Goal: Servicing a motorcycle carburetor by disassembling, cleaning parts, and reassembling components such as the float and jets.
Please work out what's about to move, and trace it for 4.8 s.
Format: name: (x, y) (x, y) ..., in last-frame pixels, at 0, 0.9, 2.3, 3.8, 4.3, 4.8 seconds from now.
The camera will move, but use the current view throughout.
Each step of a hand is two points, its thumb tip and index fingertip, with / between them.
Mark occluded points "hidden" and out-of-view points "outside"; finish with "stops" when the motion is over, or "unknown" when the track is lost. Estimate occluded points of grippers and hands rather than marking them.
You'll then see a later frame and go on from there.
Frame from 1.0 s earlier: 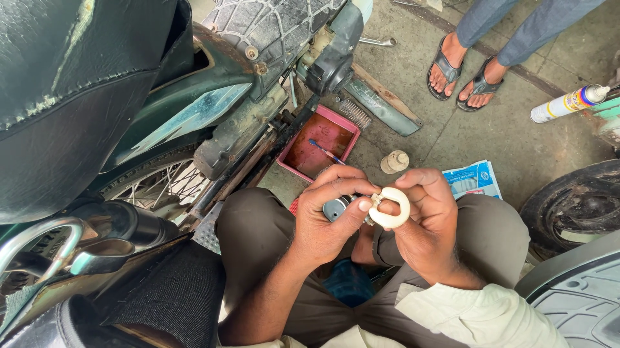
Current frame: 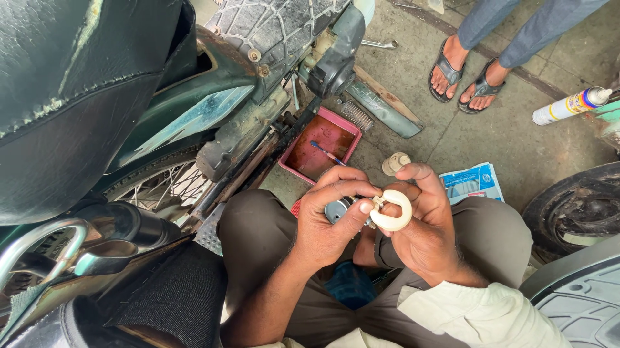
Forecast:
cream horseshoe-shaped carburetor float: (391, 210) (392, 215) (390, 216) (392, 188) (390, 188) (384, 188)
gray metal carburetor body: (342, 210) (342, 213) (340, 213) (345, 180) (360, 191) (365, 194)
left hand: (372, 207)/(375, 192) (373, 210)/(378, 198) (371, 211)/(376, 198) (320, 161)/(348, 161) (337, 176)/(360, 165) (345, 185)/(366, 169)
right hand: (393, 210)/(399, 173) (388, 213)/(401, 175) (382, 215)/(400, 177) (392, 209)/(423, 169) (393, 209)/(425, 168) (388, 206)/(415, 170)

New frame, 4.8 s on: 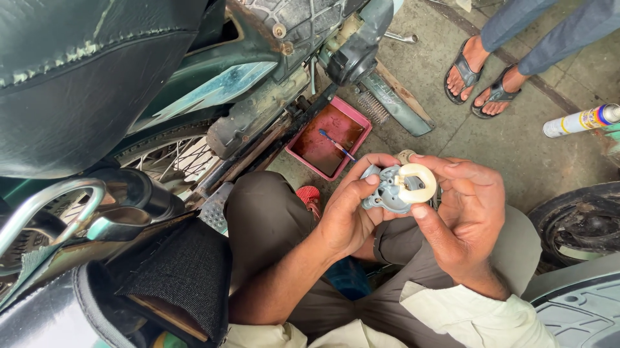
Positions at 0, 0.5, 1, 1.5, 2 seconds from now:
cream horseshoe-shaped carburetor float: (416, 184) (409, 183) (403, 186) stops
right hand: (416, 204)/(454, 169) (413, 204)/(441, 171) (406, 205)/(430, 176) (402, 207)/(427, 181) (401, 205)/(422, 181)

